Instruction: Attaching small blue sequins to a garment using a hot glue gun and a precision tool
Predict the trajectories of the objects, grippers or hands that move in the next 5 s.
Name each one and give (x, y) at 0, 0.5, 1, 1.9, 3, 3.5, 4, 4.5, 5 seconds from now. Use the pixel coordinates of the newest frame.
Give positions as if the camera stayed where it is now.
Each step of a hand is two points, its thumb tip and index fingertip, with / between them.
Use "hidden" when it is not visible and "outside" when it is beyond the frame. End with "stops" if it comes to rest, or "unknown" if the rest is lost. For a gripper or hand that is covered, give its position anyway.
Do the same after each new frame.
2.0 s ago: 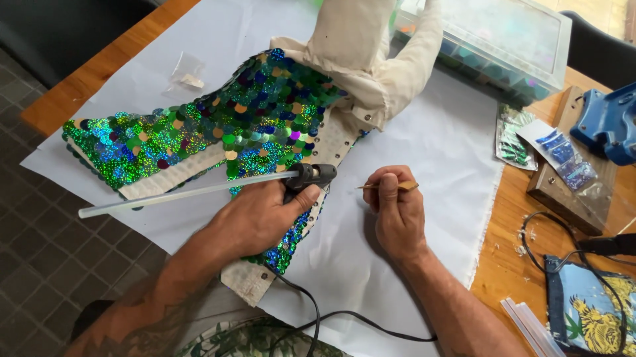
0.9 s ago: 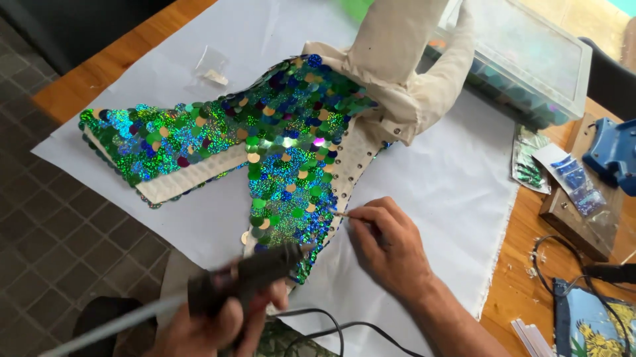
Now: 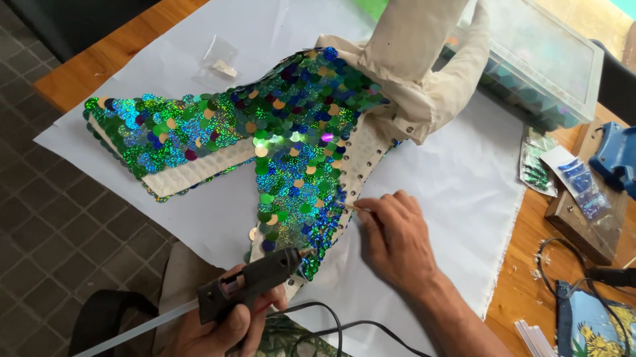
black hot glue gun: (248, 284) (262, 260) (260, 259) (261, 258) (259, 257) stops
thin wooden sequin picker tool: (362, 209) (370, 205) (351, 215) (364, 204) (359, 210) (356, 212) (361, 208) (353, 225) (352, 219)
left hand: (242, 300)/(277, 284) (255, 279)/(276, 241) (253, 275)/(274, 238) (256, 276)/(275, 241) (254, 275)/(272, 237) (255, 274)/(271, 236) (255, 273)/(276, 238) (255, 272)/(270, 233) (254, 271)/(273, 234)
right hand: (361, 214)/(356, 206) (376, 206)/(369, 212) (353, 223)/(351, 206) (368, 211)/(366, 208) (362, 215)/(359, 209) (356, 216)/(356, 209) (366, 212)/(362, 207) (354, 231)/(351, 228) (356, 230)/(351, 218)

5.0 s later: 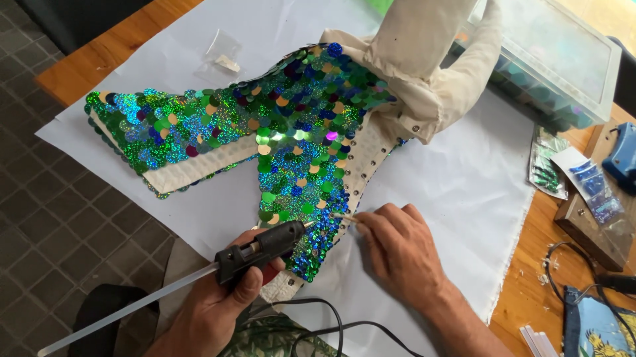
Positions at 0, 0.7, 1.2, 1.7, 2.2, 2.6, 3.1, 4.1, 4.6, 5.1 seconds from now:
black hot glue gun: (258, 253) (258, 252) (260, 252) (258, 251) (259, 258) (297, 345) (305, 351) (315, 345) (314, 337) (310, 336)
thin wooden sequin picker tool: (355, 219) (361, 215) (359, 210) (390, 188) (416, 170) (411, 158) (412, 152) (417, 156) (421, 153) (422, 144)
left hand: (254, 271)/(274, 233) (253, 272)/(270, 231) (254, 271)/(270, 230) (253, 270)/(270, 231) (254, 281)/(261, 236) outside/(320, 343) outside/(315, 350) outside/(329, 351) outside/(332, 341) (305, 356)/(332, 332)
right hand: (358, 230)/(353, 218) (365, 223)/(360, 218) (362, 218)/(359, 210) (415, 194)/(402, 188) (420, 166)/(409, 147) (419, 161)/(401, 143) (411, 149)/(409, 139) (421, 164)/(401, 135) (403, 147)/(401, 141) (404, 144)/(409, 147)

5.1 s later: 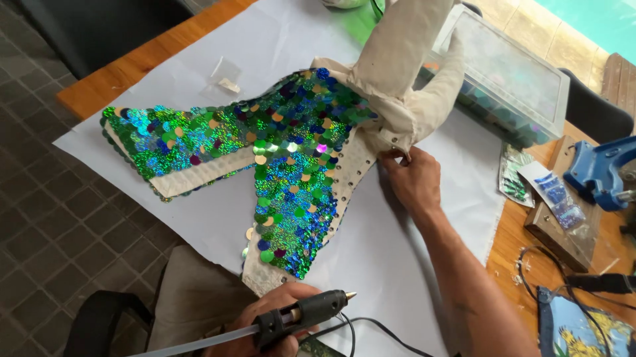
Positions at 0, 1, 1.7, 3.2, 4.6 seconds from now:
black hot glue gun: (300, 316) (299, 314) (294, 313) (270, 230) (274, 214)
thin wooden sequin picker tool: (402, 158) (410, 166) (404, 172) (434, 226) (449, 209)
left hand: (295, 329)/(320, 317) (295, 327)/(317, 321) (291, 329)/(314, 321) (287, 244)/(293, 234) (294, 227)/(303, 244)
right hand: (386, 158)/(391, 160) (398, 167)/(389, 162) (387, 178)/(395, 191) (399, 237)/(396, 237) (429, 204)/(457, 225)

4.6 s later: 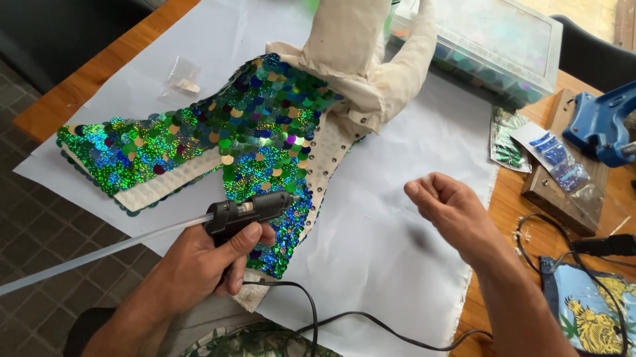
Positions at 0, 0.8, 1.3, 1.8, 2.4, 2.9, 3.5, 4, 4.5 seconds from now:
black hot glue gun: (246, 215) (269, 348) hidden hidden (401, 250) (422, 222) (420, 228) stops
thin wooden sequin picker tool: (427, 188) (565, 158) (441, 188) (499, 177) (451, 186) (453, 187) (458, 190) stops
left hand: (258, 228)/(274, 244) (273, 343)/outside unknown
right hand: (406, 185)/(437, 205) (528, 152)/(528, 165) (424, 186)/(411, 200) (491, 177)/(480, 170) (460, 199)/(451, 188) (454, 198)/(453, 177) (453, 195)/(455, 178) (457, 192)/(457, 175) (476, 184)/(481, 164)

